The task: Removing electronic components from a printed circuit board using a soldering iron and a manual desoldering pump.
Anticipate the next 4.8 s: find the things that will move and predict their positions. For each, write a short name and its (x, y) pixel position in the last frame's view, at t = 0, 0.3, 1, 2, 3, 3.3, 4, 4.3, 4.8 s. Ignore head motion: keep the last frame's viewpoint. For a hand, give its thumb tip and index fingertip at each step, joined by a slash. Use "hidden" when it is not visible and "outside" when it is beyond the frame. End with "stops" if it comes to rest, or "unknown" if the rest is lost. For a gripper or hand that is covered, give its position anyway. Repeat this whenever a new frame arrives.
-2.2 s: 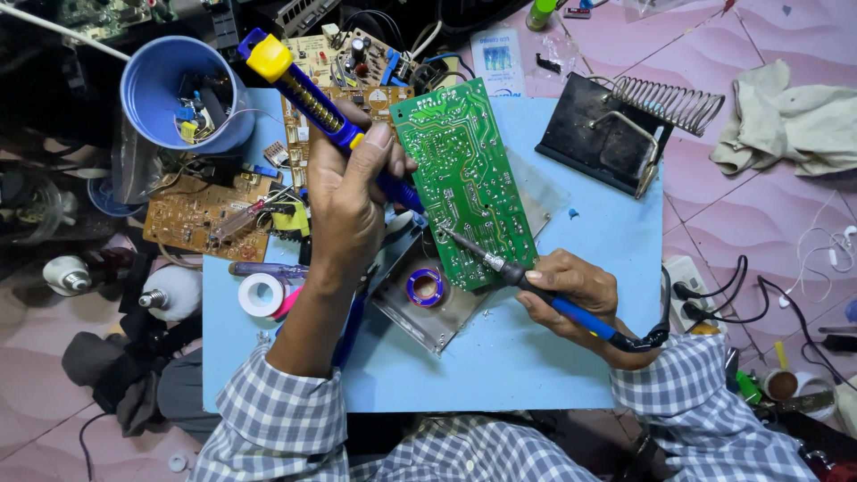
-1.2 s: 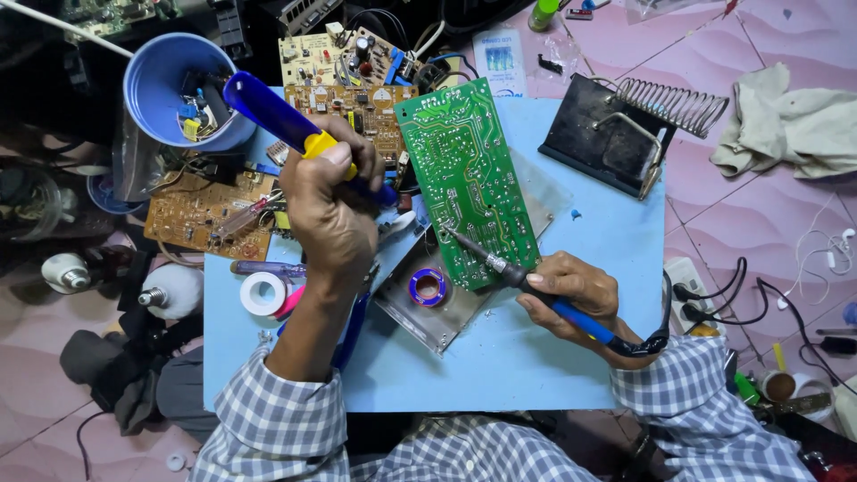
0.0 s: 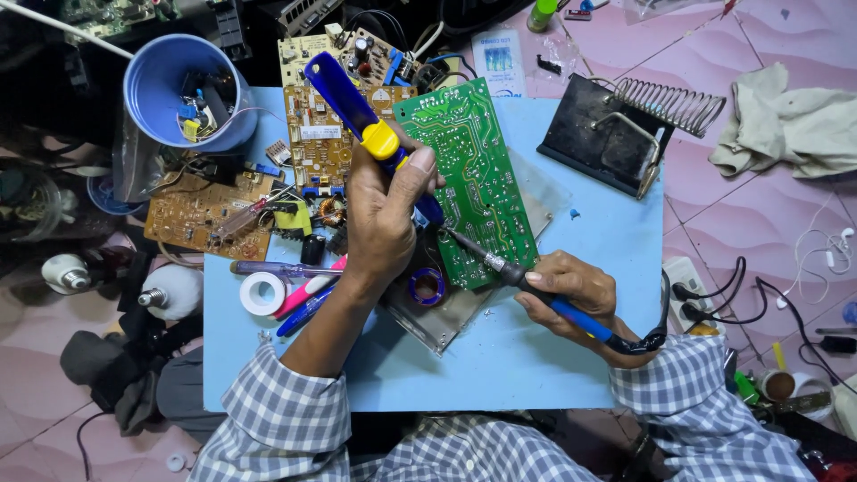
blue and yellow desoldering pump: (382, 142) (384, 144) (364, 140) (365, 141) (365, 141) (365, 141) (317, 132) (306, 147) (314, 135)
left hand: (427, 155)/(417, 145) (429, 159)/(419, 148) (406, 144)/(397, 132) (408, 142)/(397, 131) (409, 144)/(397, 132) (409, 142)/(396, 130) (297, 131)/(344, 139) (283, 134)/(331, 157) (346, 139)/(357, 124)
right hand: (522, 293)/(523, 279) (521, 291)/(524, 278) (523, 292)/(526, 278) (537, 288)/(534, 272) (539, 280)/(537, 265) stops

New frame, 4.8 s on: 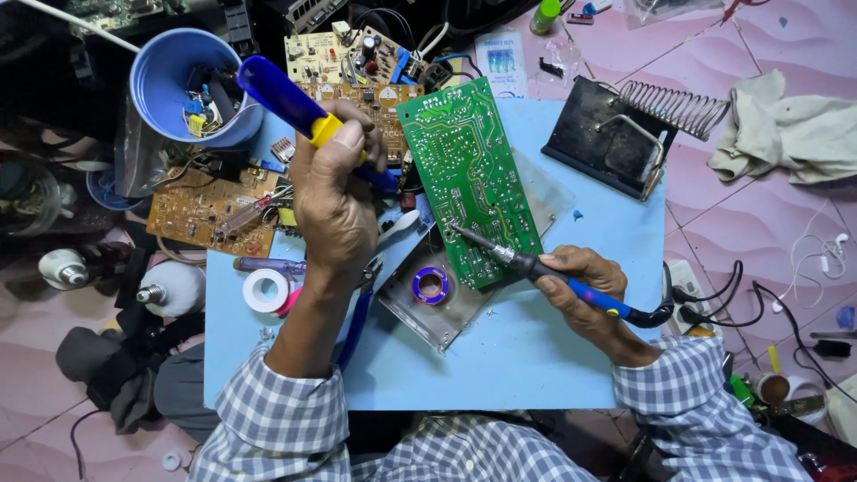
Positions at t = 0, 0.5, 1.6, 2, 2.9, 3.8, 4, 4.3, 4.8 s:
blue and yellow desoldering pump: (325, 131) (353, 131) (395, 132) (380, 133) (373, 131) stops
left hand: (357, 136)/(368, 121) (399, 146)/(386, 125) (435, 150)/(425, 134) (418, 143)/(410, 128) (412, 139)/(402, 125) stops

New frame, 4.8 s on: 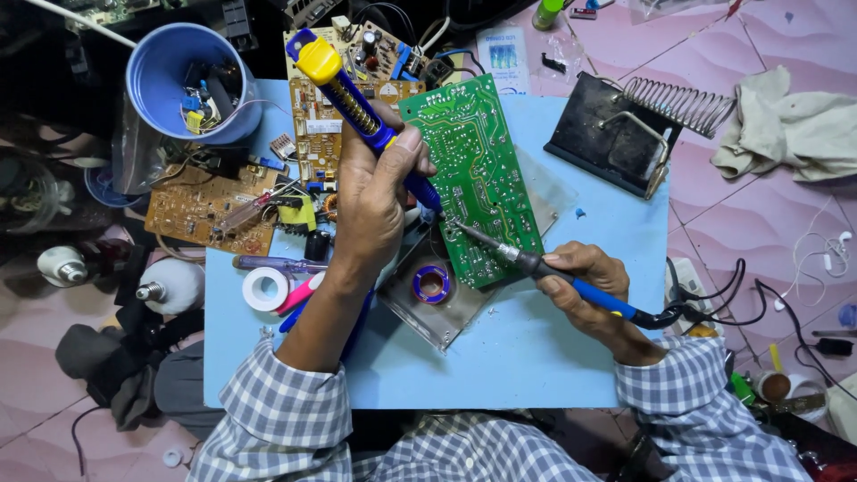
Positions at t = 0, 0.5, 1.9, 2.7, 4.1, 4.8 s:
blue and yellow desoldering pump: (371, 129) (373, 129) (355, 122) (362, 126) (367, 131) (378, 133)
blue-handled soldering iron: (556, 276) (558, 272) (559, 264) (531, 302) (520, 317) (515, 318)
left hand: (410, 136)/(400, 122) (413, 135)/(402, 121) (388, 115)/(378, 105) (399, 122)/(384, 112) (406, 131)/(393, 115) (422, 144)/(411, 125)
right hand: (546, 279)/(545, 263) (551, 273)/(548, 258) (555, 263)/(550, 251) (517, 306)/(520, 294) (503, 312)/(502, 312) (495, 313)/(500, 316)

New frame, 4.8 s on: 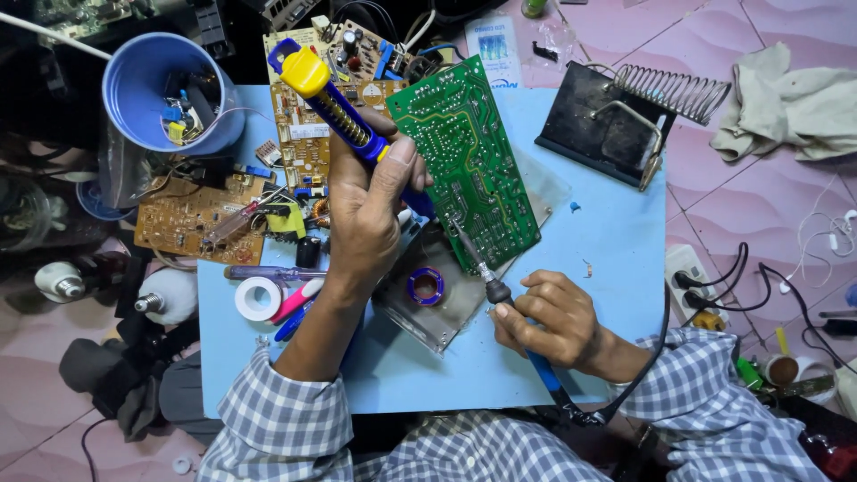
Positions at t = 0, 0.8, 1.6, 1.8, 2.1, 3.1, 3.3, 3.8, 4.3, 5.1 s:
blue and yellow desoldering pump: (360, 137) (296, 146) (420, 140) (435, 138) (460, 129) (356, 129) (390, 141) (383, 137) (389, 149) (460, 214)
blue-handled soldering iron: (513, 316) (514, 315) (517, 316) (518, 314) (519, 315) (548, 291) (568, 269) (556, 232) (589, 224) (585, 220)
green rectangular circuit board: (465, 163) (465, 163) (465, 163) (465, 163) (465, 163) (471, 172) (470, 174) (472, 183) (485, 172) (502, 171)
left hand: (406, 146)/(394, 127) (314, 158)/(324, 159) (459, 157)/(445, 137) (470, 155)/(454, 133) (493, 145)/(469, 143) (407, 134)/(371, 111) (428, 155)/(390, 107) (414, 157)/(373, 111) (430, 153)/(382, 88) (502, 210)/(499, 204)
right hand: (492, 312)/(497, 314) (495, 309)/(501, 308) (497, 310)/(503, 310) (498, 307)/(505, 312) (499, 306)/(509, 313) (515, 317)/(525, 289) (538, 307)/(541, 271) (508, 315)/(533, 242) (531, 260)/(564, 237) (523, 248)/(563, 230)

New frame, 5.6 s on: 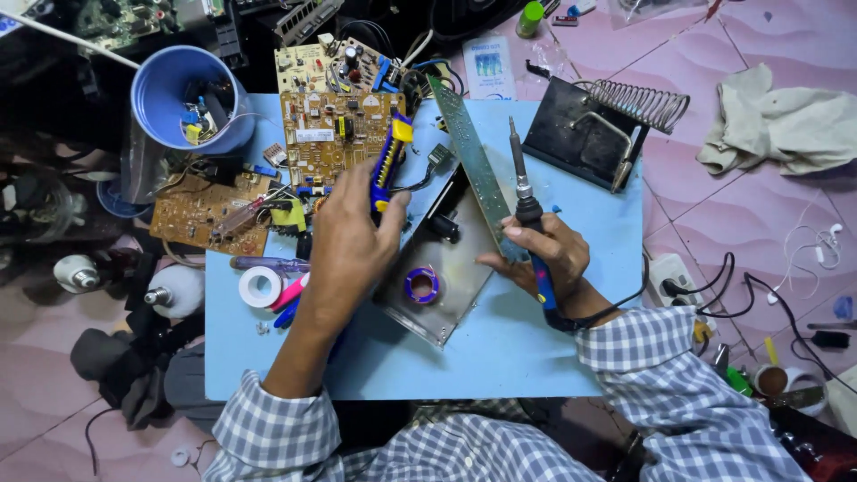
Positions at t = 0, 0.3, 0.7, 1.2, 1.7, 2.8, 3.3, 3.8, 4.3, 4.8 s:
blue and yellow desoldering pump: (380, 194) (407, 204) (409, 196) stops
blue-handled soldering iron: (532, 225) (529, 225) (542, 227) (551, 224) (594, 220) (565, 223) (527, 240) (538, 229) (549, 222) (545, 225)
green rectangular circuit board: (471, 163) (466, 168) (471, 165) (481, 165) (493, 163) (469, 160) (455, 170) (460, 167) stops
translucent purple screwdriver: (280, 264) (280, 264) (280, 264) (280, 264) (311, 321) (404, 224) (410, 236) (380, 240) (402, 240) (407, 240)
left hand: (401, 189)/(378, 156) (422, 206)/(410, 179) (318, 257)/(319, 253) (311, 275)/(311, 258) (337, 282)/(320, 270) (469, 204)/(463, 196) (464, 213)/(461, 205) (432, 217)/(429, 214) (457, 216)/(450, 207) (464, 217)/(460, 210)
right hand: (484, 256)/(510, 232) (489, 242)/(508, 232) (496, 240)/(518, 232) (504, 240)/(529, 234) (543, 222)/(567, 229) (520, 232)/(540, 232) (494, 249)/(508, 246) (497, 239)/(513, 237) (505, 234)/(526, 228) (503, 237)/(523, 232)

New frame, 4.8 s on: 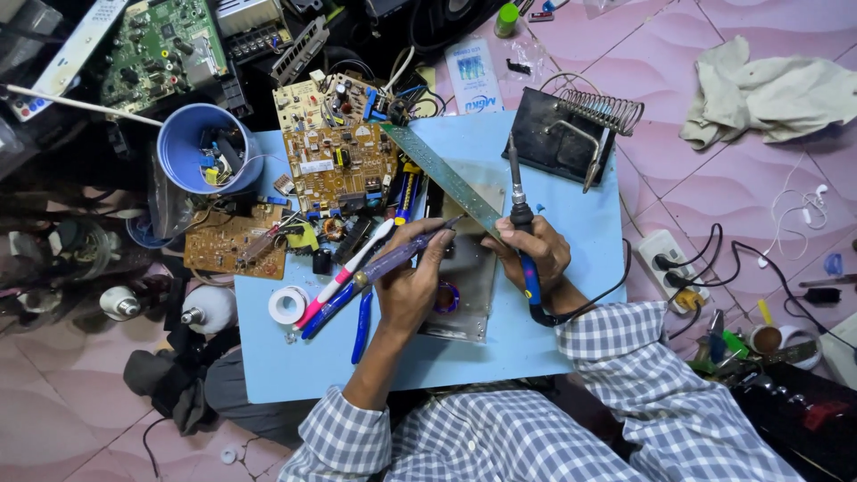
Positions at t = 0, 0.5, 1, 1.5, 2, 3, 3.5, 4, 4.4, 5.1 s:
blue-handled soldering iron: (524, 228) (521, 228) (521, 228) (511, 236) (533, 219) (514, 232) (489, 252) stops
green rectangular circuit board: (446, 179) (446, 182) (445, 182) (439, 182) (453, 172) (441, 181) (429, 190) stops
translucent purple screwdriver: (403, 254) (395, 251) (398, 264) (392, 282) (385, 268) (361, 260) stops
left hand: (450, 231)/(445, 225) (445, 231)/(438, 224) (444, 235)/(445, 232) (433, 247)/(430, 244) (355, 250)/(363, 234) (464, 230)/(456, 217) (438, 240)/(434, 226) stops
right hand: (488, 241)/(504, 236) (486, 243)/(501, 236) (488, 242)/(502, 235) (478, 250)/(492, 245) (492, 234)/(513, 224) (478, 249)/(494, 240) (461, 268)/(471, 259) (461, 277)/(471, 257) stops

